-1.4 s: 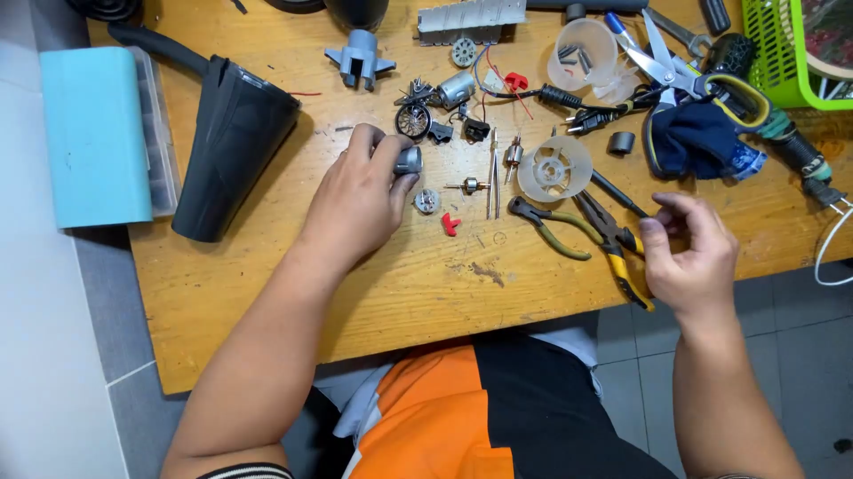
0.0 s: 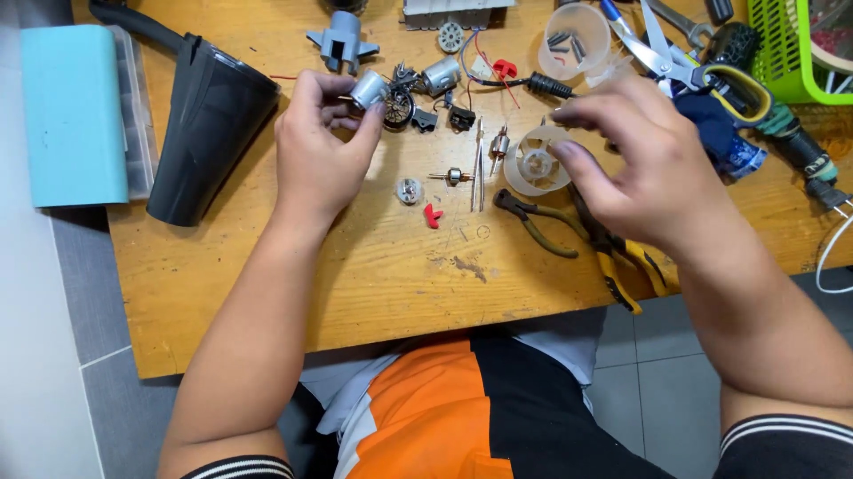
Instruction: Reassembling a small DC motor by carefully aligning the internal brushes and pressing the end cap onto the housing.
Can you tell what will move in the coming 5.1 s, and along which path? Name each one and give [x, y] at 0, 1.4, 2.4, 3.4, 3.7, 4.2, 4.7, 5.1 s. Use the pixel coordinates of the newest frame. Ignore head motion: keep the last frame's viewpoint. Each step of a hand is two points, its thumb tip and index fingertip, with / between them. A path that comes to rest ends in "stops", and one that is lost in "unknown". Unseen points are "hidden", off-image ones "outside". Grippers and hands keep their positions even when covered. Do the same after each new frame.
short silver motor can: [368, 90] [351, 146] [333, 131] stops
long silver motor housing with vent slots: [441, 75] [514, 128] [377, 187] [391, 201] [411, 161] [413, 159] [391, 146] [401, 146]
round white motor end cap: [408, 190] [408, 190] [408, 190] [474, 204] [482, 211] [514, 126] [463, 227] [465, 215]
left hand: [380, 108]/[355, 94] [359, 157]/[346, 124] [388, 206]/[367, 166] [377, 207]/[401, 187] [389, 147]/[430, 144] [394, 158]/[423, 142] [365, 139]/[397, 126] [382, 144]/[407, 122]
right hand: [561, 143]/[562, 118] [525, 141]/[527, 97] [504, 102]/[500, 61] [474, 222]/[457, 181] [479, 227]/[484, 184] [504, 145]/[520, 103] [452, 231]/[472, 213] [450, 172]/[443, 157]

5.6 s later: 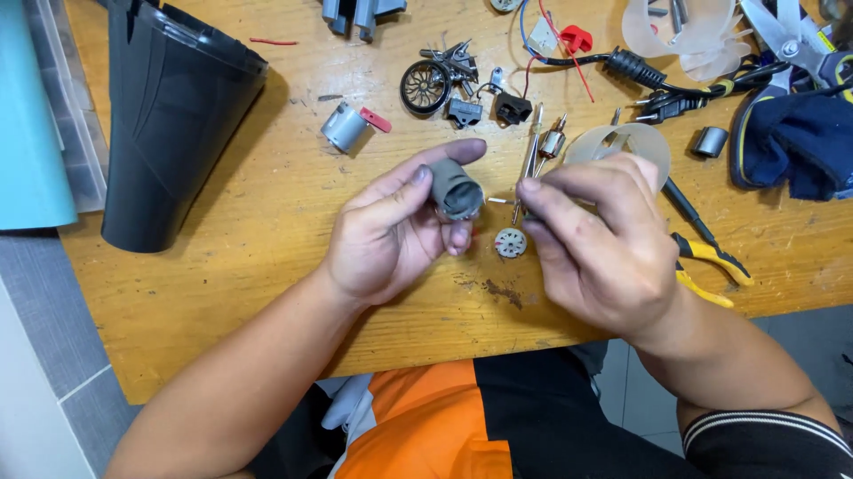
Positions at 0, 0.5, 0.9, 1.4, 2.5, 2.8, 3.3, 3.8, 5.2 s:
long silver motor housing with vent slots: [453, 189] [475, 207] [481, 216] [483, 219] [482, 209] [448, 174] [450, 176] [474, 213] [487, 221]
round white motor end cap: [510, 242] [510, 242] [510, 242] [510, 242] [510, 242] [510, 242] [504, 245] [529, 217] [535, 223]
copper-wound rotor with shaft: [517, 202] [529, 223] [500, 234] [499, 232] hidden hidden hidden hidden hidden
left hand: [428, 177]/[474, 148] [453, 202]/[494, 173] [459, 211]/[501, 181] [464, 216]/[502, 187] [469, 222]/[481, 182] [421, 162]/[441, 174] [434, 178]/[445, 163] [463, 230]/[467, 192] [471, 233]/[483, 199]
right hand: [523, 219]/[529, 188] [528, 248]/[530, 227] [521, 249]/[518, 236] [516, 234]/[514, 226] [540, 243]/[539, 195] [510, 291]/[515, 216] [512, 241]/[496, 218] [535, 244]/[538, 193] [533, 253]/[546, 203]

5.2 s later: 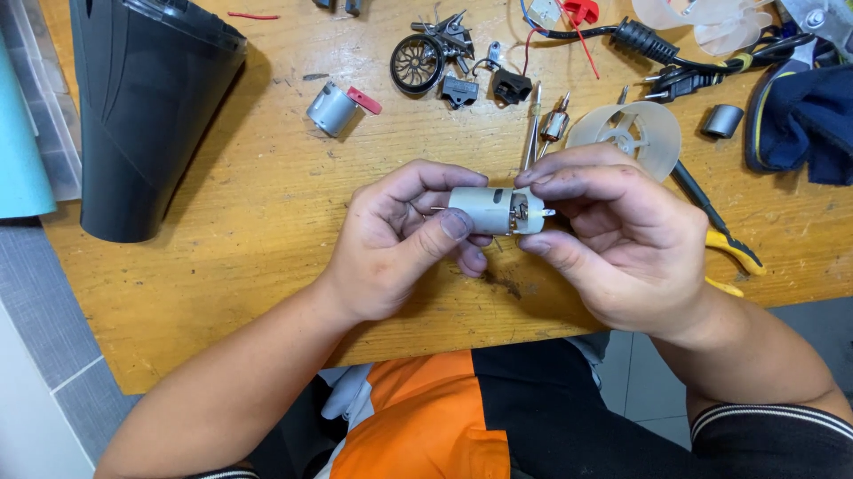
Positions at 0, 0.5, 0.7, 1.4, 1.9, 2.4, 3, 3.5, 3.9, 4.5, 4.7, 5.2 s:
round white motor end cap: [530, 212] [528, 205] [525, 205] [521, 206] [518, 211] [513, 219] [521, 224] [519, 228] [541, 211] [515, 222] stops
left hand: [463, 223]/[477, 186] [463, 222]/[477, 193] [462, 218]/[477, 191] [463, 218]/[478, 187] [462, 215]/[485, 180] [459, 213]/[489, 153] [471, 229]/[484, 168] [473, 233]/[483, 178] [458, 214]/[484, 170] [465, 215]/[484, 192] stops
right hand: [528, 244]/[542, 191] [527, 242]/[547, 191] [524, 244]/[534, 187] [518, 238]/[528, 180] [515, 241]/[526, 186] [507, 238]/[554, 180] [504, 241]/[579, 207] [510, 248]/[565, 221] [536, 248]/[593, 192] [506, 248]/[545, 207] [503, 248]/[541, 205] [511, 248]/[531, 204]

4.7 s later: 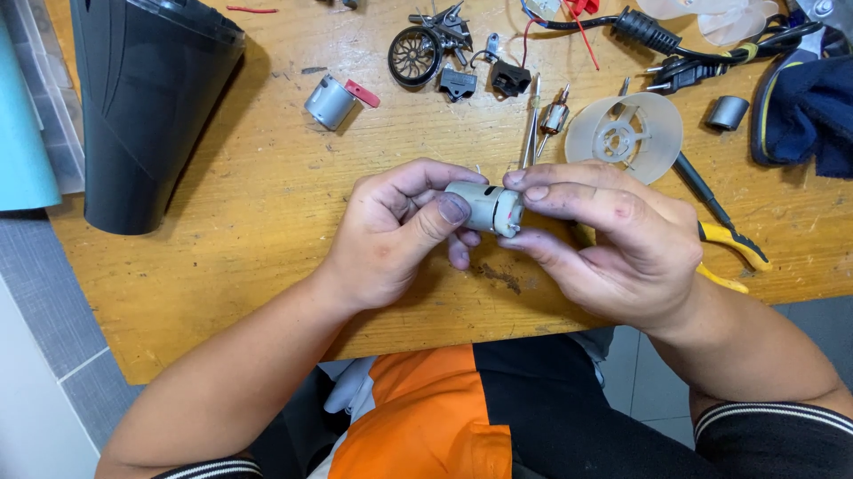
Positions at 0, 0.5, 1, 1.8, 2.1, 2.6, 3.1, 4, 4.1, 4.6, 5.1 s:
round white motor end cap: [508, 213] [510, 218] [529, 210] [526, 205] [524, 207] [525, 207] [521, 209] [513, 205] [510, 209] [509, 210] [506, 216]
left hand: [461, 207]/[482, 185] [462, 213]/[481, 189] [462, 222]/[479, 197] [463, 235]/[470, 201] [467, 237]/[470, 203] [468, 236]/[471, 200] [471, 239]/[470, 198] [463, 220]/[476, 206] [462, 215]/[475, 212] [466, 221]/[476, 206] [466, 218]/[492, 188]
right hand: [499, 240]/[535, 197] [506, 241]/[525, 196] [531, 247]/[555, 181] [531, 243]/[542, 183] [524, 244]/[538, 187] [520, 245]/[545, 199] [514, 243]/[539, 206] [509, 238]/[525, 214] [508, 236]/[523, 214] [505, 238]/[520, 213] [503, 248]/[547, 198]

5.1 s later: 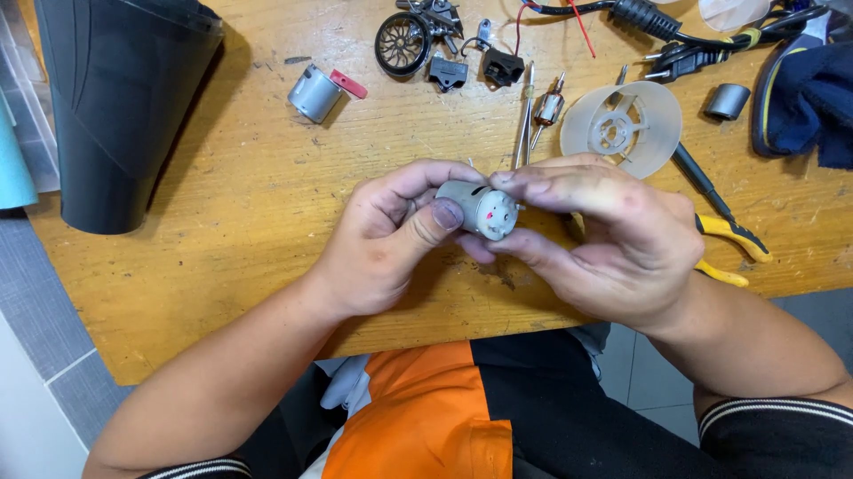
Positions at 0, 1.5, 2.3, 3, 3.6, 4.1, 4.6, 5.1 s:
round white motor end cap: [497, 214] [495, 211] [488, 210] [496, 197] [498, 200] [498, 199] [498, 204] [493, 209]
left hand: [455, 217]/[483, 185] [461, 214]/[472, 175] [445, 199]/[482, 167] [456, 209]/[467, 162] [453, 201]/[469, 172] [456, 203]/[469, 174] [460, 208]/[471, 182] [454, 197]/[469, 202]
right hand: [494, 247]/[538, 196] [491, 229]/[509, 178] [483, 233]/[498, 180] [497, 214]/[504, 171] [495, 222]/[501, 170] [491, 225]/[504, 178] [491, 230]/[503, 187] [493, 231]/[497, 188]

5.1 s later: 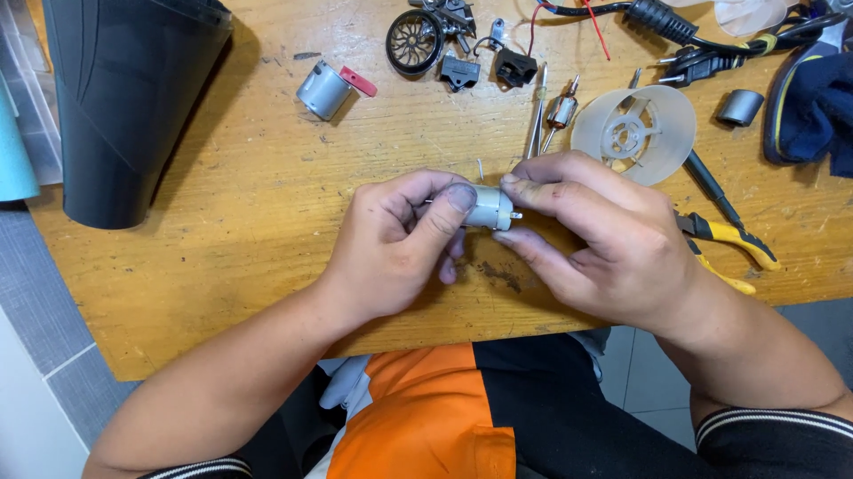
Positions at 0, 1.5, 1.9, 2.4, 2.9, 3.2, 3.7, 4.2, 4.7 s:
long silver motor housing with vent slots: [475, 206] [478, 206] [474, 203] [473, 200] [472, 203] [477, 213] [468, 216] [465, 224] [404, 227]
round white motor end cap: [505, 212] [498, 224] [499, 220] [509, 213] [545, 178] [525, 193] [511, 201] [539, 239] hidden
left hand: [465, 199]/[479, 204] [462, 197]/[500, 183] [458, 195]/[490, 180] [455, 199]/[487, 173] [467, 229]/[454, 173] [480, 241]/[460, 169] [472, 244]/[448, 205] [446, 235]/[428, 202] [451, 211]/[464, 173]
right hand: [504, 234]/[510, 190] [492, 246]/[507, 191] [491, 240]/[505, 186] [505, 239]/[520, 178] [560, 199]/[518, 154] [538, 207]/[499, 170] [527, 220]/[487, 175] [500, 245]/[498, 255] [525, 214]/[508, 233]

